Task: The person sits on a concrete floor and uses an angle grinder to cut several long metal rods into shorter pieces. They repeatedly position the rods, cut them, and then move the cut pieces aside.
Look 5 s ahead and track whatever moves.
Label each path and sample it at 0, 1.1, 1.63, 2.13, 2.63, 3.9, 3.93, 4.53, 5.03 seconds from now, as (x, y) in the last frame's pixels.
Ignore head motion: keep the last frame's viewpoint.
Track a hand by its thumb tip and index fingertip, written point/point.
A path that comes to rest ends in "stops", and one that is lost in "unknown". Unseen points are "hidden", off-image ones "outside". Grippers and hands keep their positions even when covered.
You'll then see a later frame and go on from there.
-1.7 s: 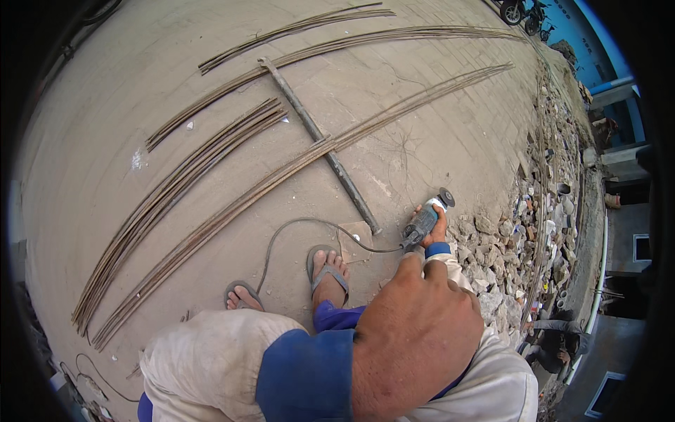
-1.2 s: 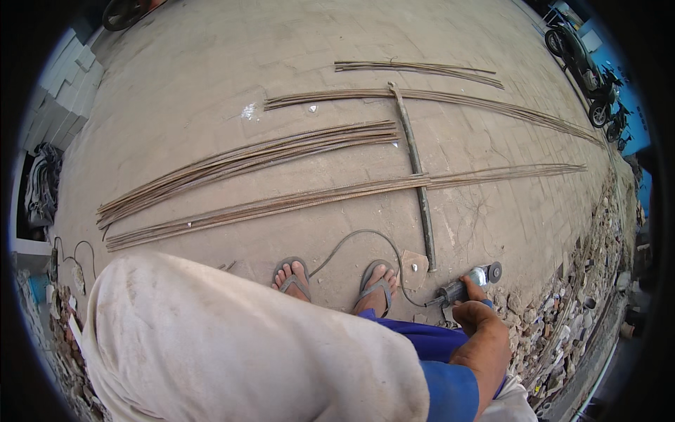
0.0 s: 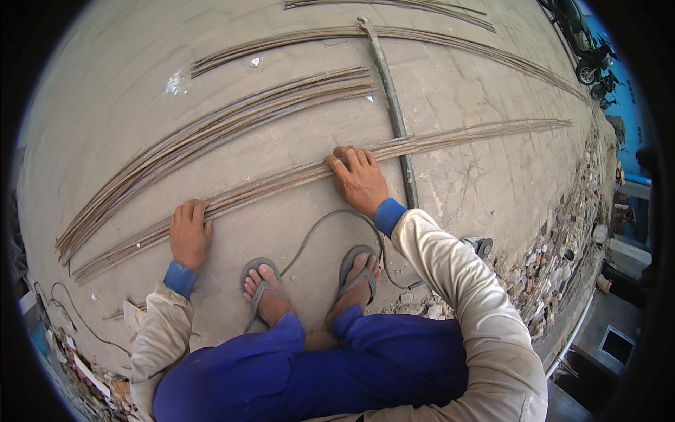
thin bundle of long metal rods: (264, 188) (163, 231) (123, 151) (153, 130) (164, 112) (149, 116) stops
left hand: (206, 224)/(202, 203) (184, 231)/(174, 221) (142, 150)/(136, 136) (160, 151)/(145, 141) (161, 153)/(148, 143) (164, 152)/(158, 142) (163, 152)/(159, 142) (163, 142)/(158, 140) (156, 124)/(153, 121)
right hand: (339, 173)/(332, 155) (354, 179)/(351, 164) (296, 74)/(291, 59) (268, 98)/(270, 77) (241, 99)/(244, 90) (237, 105)/(238, 96) (238, 106)/(239, 100) (235, 126)/(232, 110) (231, 131)/(231, 116)

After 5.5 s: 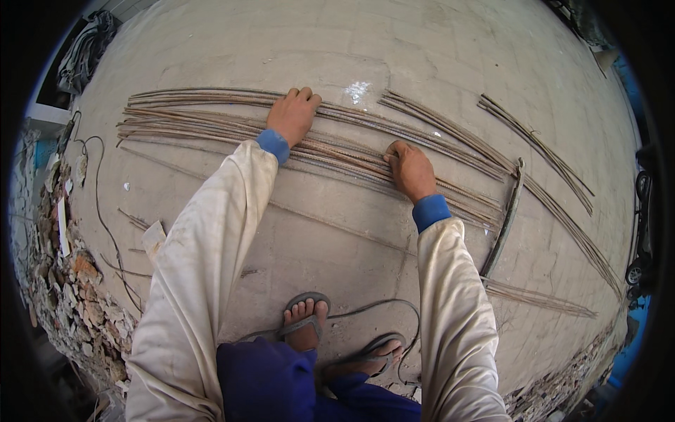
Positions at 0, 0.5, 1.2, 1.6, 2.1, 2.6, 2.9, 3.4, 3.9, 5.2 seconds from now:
thick bundle of long metal rods: (325, 157) (329, 158) (328, 162) (329, 162) (333, 160) (348, 130) (345, 129) (345, 129) (346, 129) (328, 131)
left hand: (309, 109)/(314, 103) (330, 137)/(329, 125) (329, 131)/(327, 125) (336, 146)/(330, 138) (329, 124)/(331, 117) (339, 136)/(337, 121) (329, 134)/(334, 129) (330, 137)/(333, 130) (343, 145)/(341, 126) (336, 149)/(337, 138)
right hand: (387, 155)/(392, 156) (394, 143)/(395, 140) (372, 168)/(378, 163) (377, 155)/(384, 149) (382, 172)/(386, 164) (394, 147)/(398, 142) (380, 170)/(383, 161) (377, 176)/(386, 173) (384, 165)/(387, 159) (401, 202)/(406, 189)

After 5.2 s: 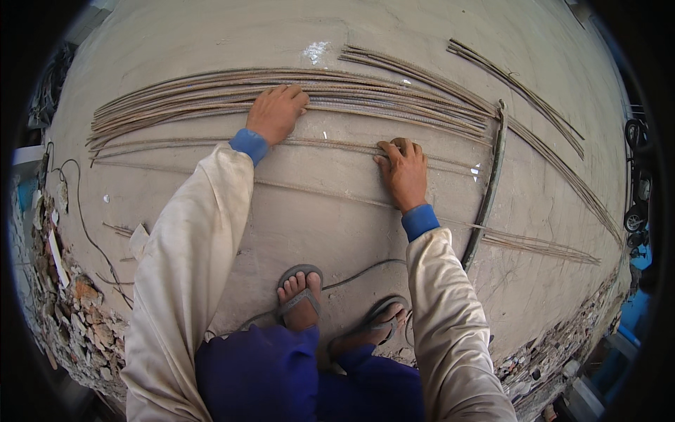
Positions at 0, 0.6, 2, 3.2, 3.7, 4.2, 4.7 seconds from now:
thick bundle of long metal rods: (295, 100) (289, 98) (286, 83) stops
single long metal rod: hidden hidden hidden (548, 260) (559, 264) (527, 328) (463, 279)
left hand: (302, 113)/(302, 102) (275, 152)/(274, 138) outside (287, 266)/(294, 249) (298, 235)/(306, 222) (432, 245)/(403, 253) (327, 276)/(331, 254)
right hand: (379, 157)/(383, 144) (384, 126)/(384, 123) (435, 304)/(442, 284) (490, 240)/(491, 231) (492, 242)/(495, 239) (331, 295)/(331, 283) (446, 276)/(453, 269)

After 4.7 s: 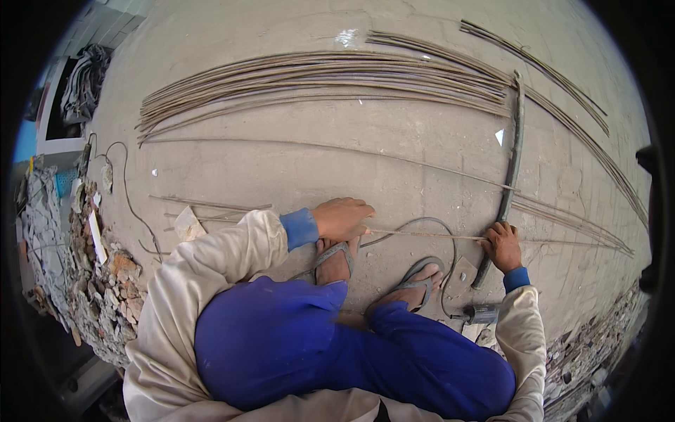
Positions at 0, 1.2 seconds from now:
single long metal rod: (496, 239) (334, 151)
left hand: (365, 232)/(369, 215) (263, 159)/(261, 147)
right hand: (481, 243)/(488, 237) (416, 177)/(418, 172)

